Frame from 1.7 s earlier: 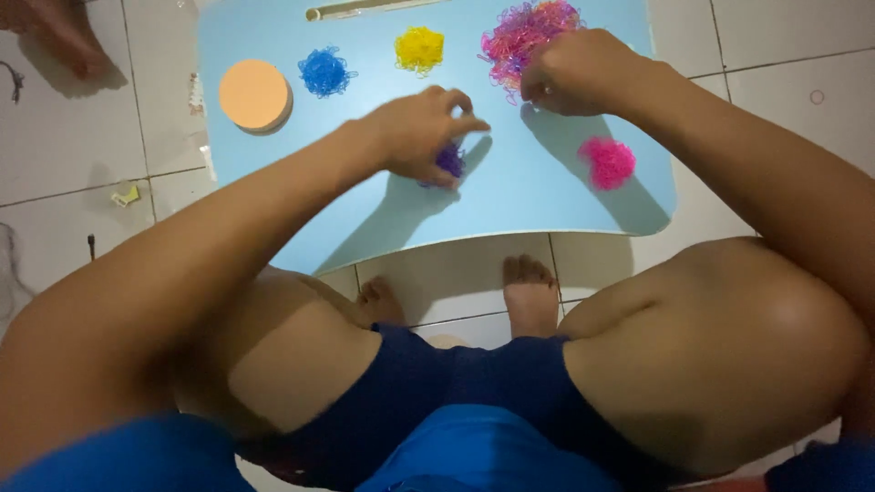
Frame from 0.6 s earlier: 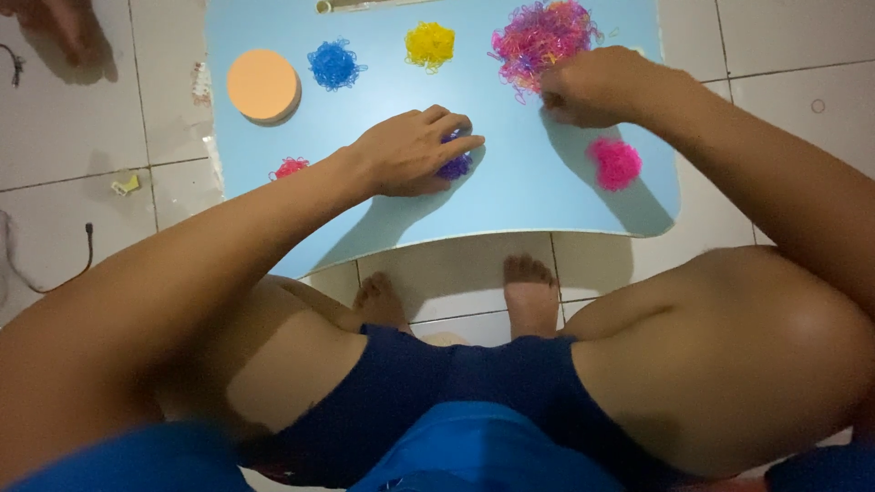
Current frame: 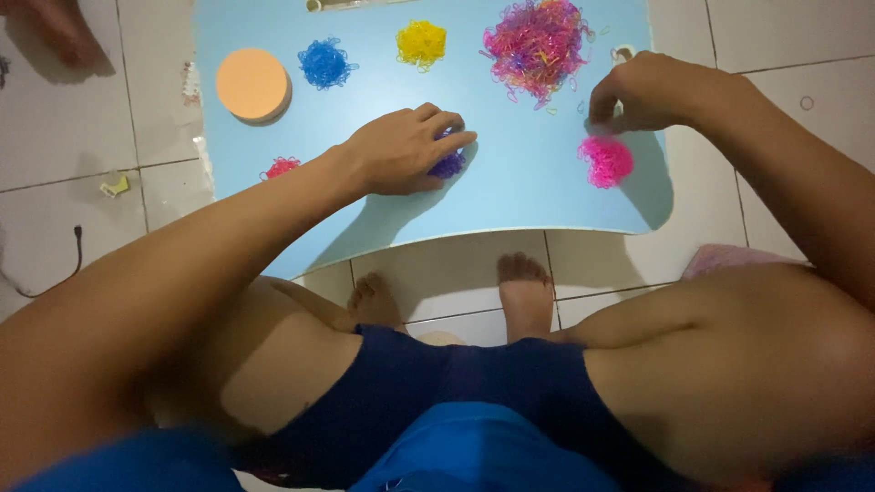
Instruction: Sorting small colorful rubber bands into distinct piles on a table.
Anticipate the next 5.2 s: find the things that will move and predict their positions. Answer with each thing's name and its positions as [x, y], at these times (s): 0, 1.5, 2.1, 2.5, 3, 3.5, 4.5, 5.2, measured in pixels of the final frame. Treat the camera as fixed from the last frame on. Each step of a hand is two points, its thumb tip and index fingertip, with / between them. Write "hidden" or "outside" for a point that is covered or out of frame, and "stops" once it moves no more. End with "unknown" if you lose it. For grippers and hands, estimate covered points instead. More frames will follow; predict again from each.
purple rubber band: hidden hidden hidden hidden hidden [545, 87] [482, 110] hidden
left hand: [438, 178]/[471, 136] [392, 185]/[451, 96] [417, 195]/[464, 132] [422, 192]/[469, 131] [429, 191]/[468, 129] [429, 192]/[467, 131] [415, 185]/[454, 92] [444, 170]/[464, 137]
right hand: [613, 132]/[600, 121] [594, 154]/[579, 142] [591, 106]/[578, 91] [576, 89]/[555, 79] [553, 88]/[546, 80] [555, 84]/[546, 70] [496, 107]/[490, 107] [546, 73]/[540, 61]

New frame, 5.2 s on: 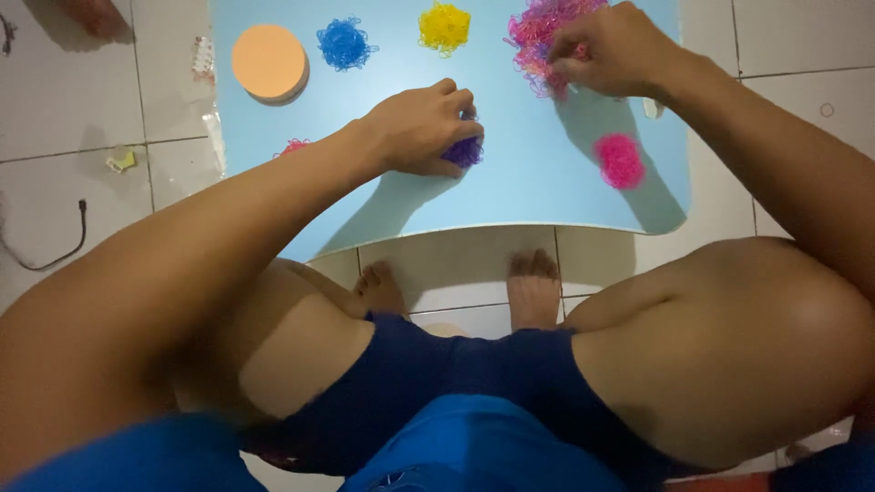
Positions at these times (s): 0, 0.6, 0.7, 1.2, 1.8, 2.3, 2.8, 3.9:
red rubber band: hidden hidden hidden hidden hidden [495, 90] [318, 141] hidden
left hand: [454, 165]/[476, 132] [457, 170]/[483, 144] [454, 169]/[483, 142] [457, 172]/[487, 125] [455, 165]/[479, 107] [488, 97]/[487, 91] [308, 138]/[307, 113] [410, 142]/[407, 127]
right hand: [561, 71]/[555, 58] [572, 87]/[564, 80] [572, 85]/[569, 82] [576, 94]/[576, 87] [572, 99]/[567, 91] [502, 96]/[512, 92] [555, 70]/[548, 53] [565, 108]/[569, 89]

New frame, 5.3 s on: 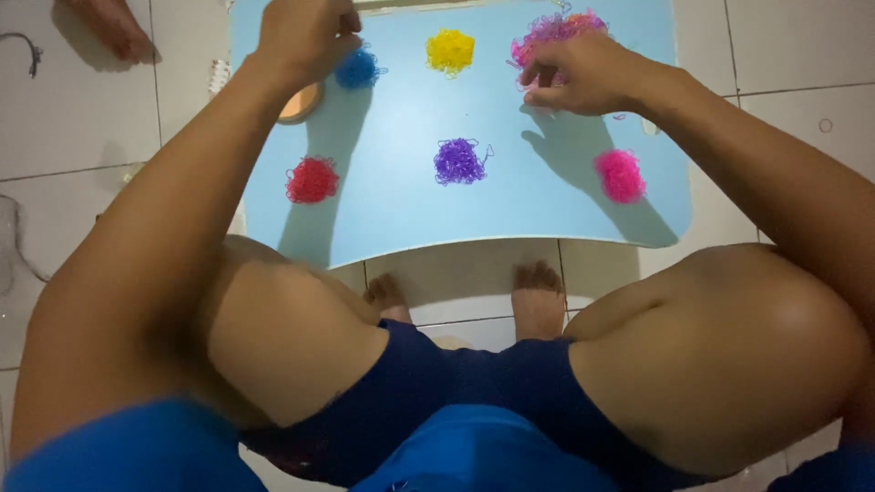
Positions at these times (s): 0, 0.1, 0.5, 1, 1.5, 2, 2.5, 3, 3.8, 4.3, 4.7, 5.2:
yellow rubber band: hidden hidden hidden hidden hidden [496, 88] [423, 48] hidden hidden hidden hidden hidden
pink rubber band: hidden hidden hidden hidden hidden hidden hidden hidden hidden [588, 128] [587, 142] [578, 149]
left hand: [353, 37]/[356, 30] [343, 36]/[340, 27] [366, 51]/[368, 40] [436, 130]/[447, 110] [438, 130]/[446, 112] [492, 95]/[481, 96] [417, 36]/[413, 28] [419, 38]/[427, 19] [464, 136]/[469, 117] [455, 137]/[460, 113] [447, 142]/[453, 120] [450, 145]/[452, 115]
right hand: [534, 99]/[530, 80] [539, 92]/[542, 78] [572, 82]/[569, 66] [556, 97]/[545, 93] [567, 98]/[558, 97] [506, 90]/[508, 87] [572, 111]/[556, 101] [590, 98]/[571, 96] [547, 106]/[551, 104] [602, 129]/[605, 127] [602, 137]/[597, 131] [596, 142]/[582, 141]

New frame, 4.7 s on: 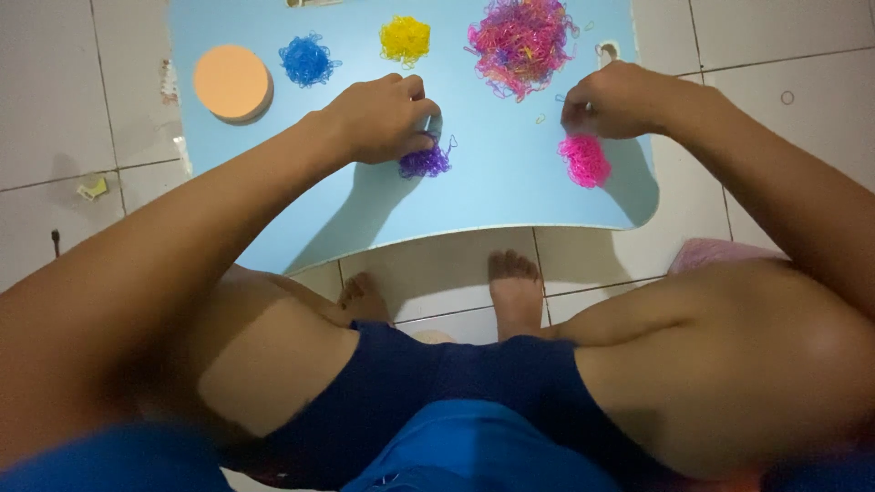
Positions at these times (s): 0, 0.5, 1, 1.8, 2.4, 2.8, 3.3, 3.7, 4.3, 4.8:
left hand: [424, 139]/[429, 116] [428, 141]/[428, 111] [435, 138]/[449, 98] [435, 176]/[443, 145] [412, 182]/[447, 109] [406, 181]/[438, 114] [416, 147]/[425, 89] [404, 127]/[403, 82] stops
right hand: [581, 127]/[576, 121] [575, 132]/[561, 132] [560, 106]/[546, 105] [566, 75]/[536, 71] [601, 98]/[599, 82] [604, 74]/[588, 54] [580, 59]/[588, 39] [583, 54]/[583, 38] [571, 44]/[573, 33] [556, 68]/[556, 55]

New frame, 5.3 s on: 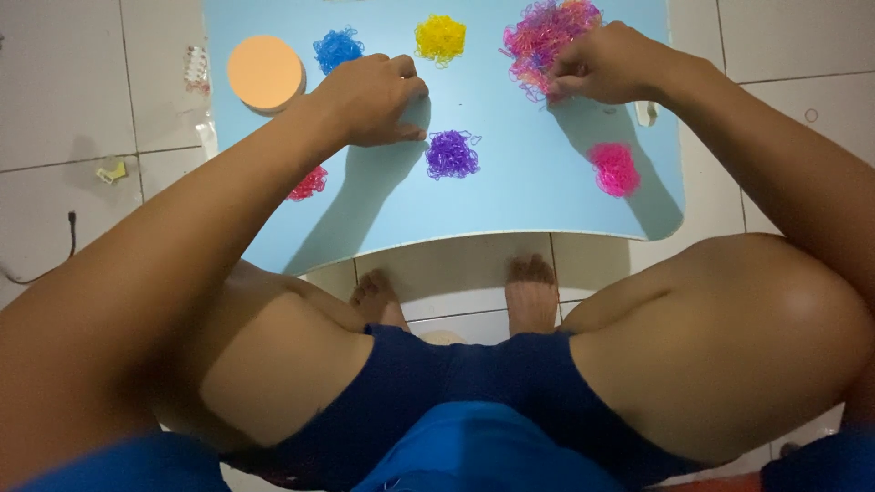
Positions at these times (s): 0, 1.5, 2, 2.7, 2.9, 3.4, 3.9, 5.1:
purple rubber band: hidden hidden hidden [525, 76] [522, 70] [507, 77] [459, 144] hidden
left hand: [416, 131]/[418, 88] [418, 129]/[418, 93] [434, 149]/[443, 107] [499, 85]/[492, 68] [517, 73]/[506, 72] [502, 81]/[500, 76] [448, 140]/[457, 129] [461, 137]/[470, 113]
right hand: [555, 87]/[556, 80] [582, 86]/[595, 49] [577, 70]/[572, 55] [542, 79]/[537, 74] [528, 73]/[529, 74] [556, 69]/[556, 63] [576, 70]/[574, 60] [542, 108]/[540, 100]

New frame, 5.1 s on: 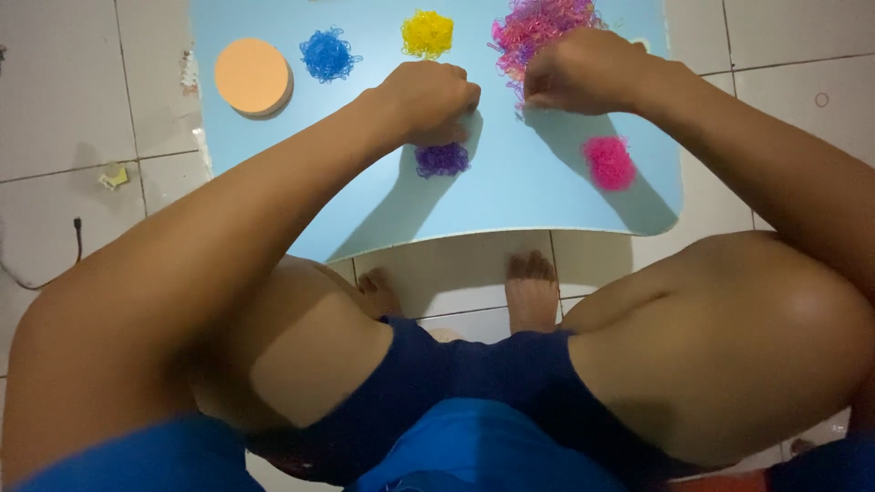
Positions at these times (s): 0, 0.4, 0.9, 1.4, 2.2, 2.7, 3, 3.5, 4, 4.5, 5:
blue rubber band: hidden hidden hidden hidden hidden hidden hidden hidden [479, 77] [330, 51] hidden
left hand: [455, 130]/[464, 106] [469, 118]/[485, 96] [501, 150]/[530, 108] [504, 143]/[528, 113] [411, 113]/[411, 86] [333, 123]/[334, 112] [429, 134]/[444, 101] [454, 162]/[466, 128] [472, 80]/[468, 79] [323, 46]/[323, 36] [388, 70]/[390, 61]
right hand: [536, 98]/[534, 90] [557, 114]/[550, 105] [570, 112]/[560, 106] [558, 96]/[546, 89] [579, 100]/[565, 93] [572, 88]/[557, 77] [552, 71]/[544, 68] [530, 76]/[536, 73] [491, 81]/[490, 70] [528, 64]/[532, 51] [525, 60]/[519, 48]

